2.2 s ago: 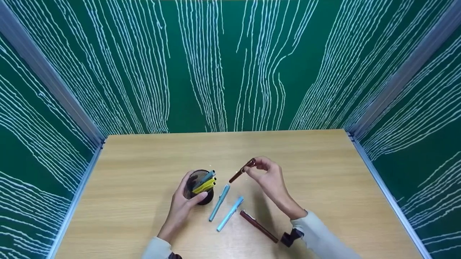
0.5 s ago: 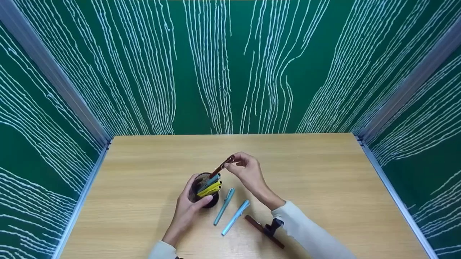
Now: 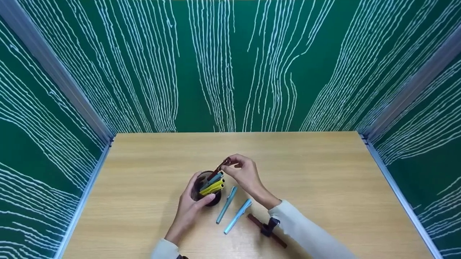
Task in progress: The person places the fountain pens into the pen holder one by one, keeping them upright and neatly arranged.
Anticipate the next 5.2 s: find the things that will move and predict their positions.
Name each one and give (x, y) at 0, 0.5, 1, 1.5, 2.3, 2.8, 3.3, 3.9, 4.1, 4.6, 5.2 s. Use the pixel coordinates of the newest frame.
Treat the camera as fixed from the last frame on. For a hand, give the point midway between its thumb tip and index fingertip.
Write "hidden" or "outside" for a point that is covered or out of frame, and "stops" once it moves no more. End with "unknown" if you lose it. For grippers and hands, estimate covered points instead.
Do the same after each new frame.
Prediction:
brown fountain pen: (218, 169) (212, 177) stops
brown fountain pen: (267, 230) (267, 230) (267, 230) (267, 230) (267, 230) (267, 230) (263, 227) (265, 228) (265, 228) (265, 228) (264, 219)
right hand: (231, 164) (232, 164) (244, 170) (256, 179) (264, 197) (266, 211) (267, 221) (266, 223) (266, 224) (267, 223) (269, 216)

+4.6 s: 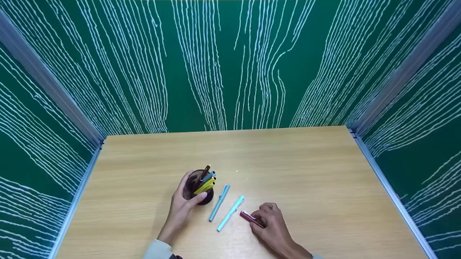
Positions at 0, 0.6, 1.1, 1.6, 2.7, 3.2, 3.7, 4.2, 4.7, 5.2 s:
brown fountain pen: (258, 223) (256, 215) (256, 208) (245, 201) (221, 181) (213, 175) (214, 175) (212, 176) (207, 178) (203, 181)
right hand: (260, 219) (261, 212) (261, 202) (250, 197) (230, 175) (223, 169) (225, 170) (225, 171) (222, 171) (229, 172)

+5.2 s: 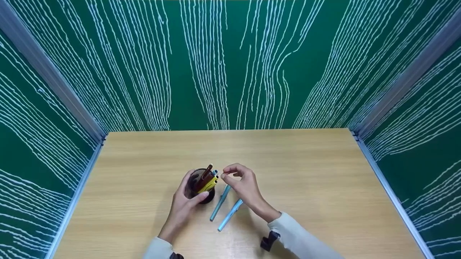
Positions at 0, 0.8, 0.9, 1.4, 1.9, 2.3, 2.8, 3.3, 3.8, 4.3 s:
light blue fountain pen: (232, 214) (232, 214) (232, 214) (232, 214) (232, 214) (233, 214) (234, 214) (235, 210) (238, 208) (249, 203)
right hand: (231, 172) (246, 184) (247, 186) (252, 193) (255, 201) (251, 202) (244, 200) (238, 202) (242, 203) (253, 200)

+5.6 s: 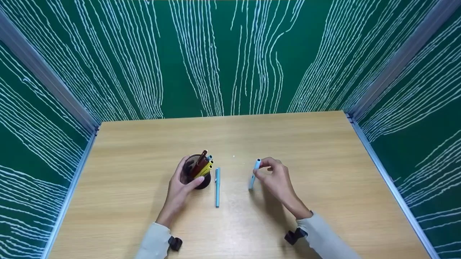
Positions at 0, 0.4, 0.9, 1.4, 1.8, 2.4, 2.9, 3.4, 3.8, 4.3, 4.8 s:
light blue fountain pen: (254, 174) (253, 171) (246, 163) (230, 160) (218, 158) (210, 161) (206, 165) (199, 172) stops
right hand: (264, 168) (263, 164) (257, 156) (242, 153) (230, 151) (222, 154) (220, 159) (225, 163) (229, 172) (228, 175) (225, 176)

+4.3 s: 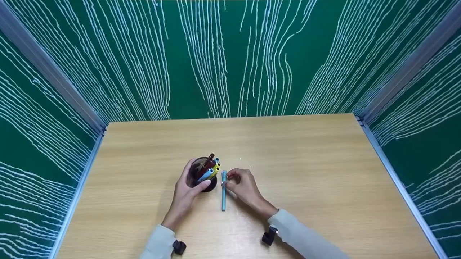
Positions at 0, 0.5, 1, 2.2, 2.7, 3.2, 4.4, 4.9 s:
teal blue fountain pen: (224, 191) (224, 191) (231, 186) (249, 179) (257, 178) (260, 179) (235, 174) (227, 169)
right hand: (234, 179) (231, 180) (235, 180) (254, 176) (262, 175) (264, 175) (242, 168) (235, 165)

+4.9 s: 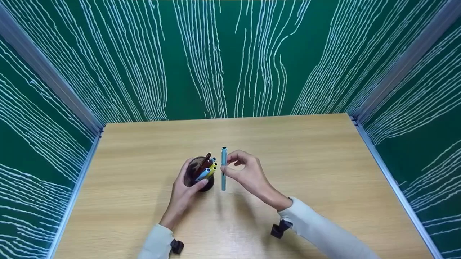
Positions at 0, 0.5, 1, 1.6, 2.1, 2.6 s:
teal blue fountain pen: (224, 168) (215, 165) (210, 163) (207, 163) (205, 169) (205, 174)
right hand: (232, 164) (223, 160) (217, 159) (216, 159) (216, 165) (220, 164)

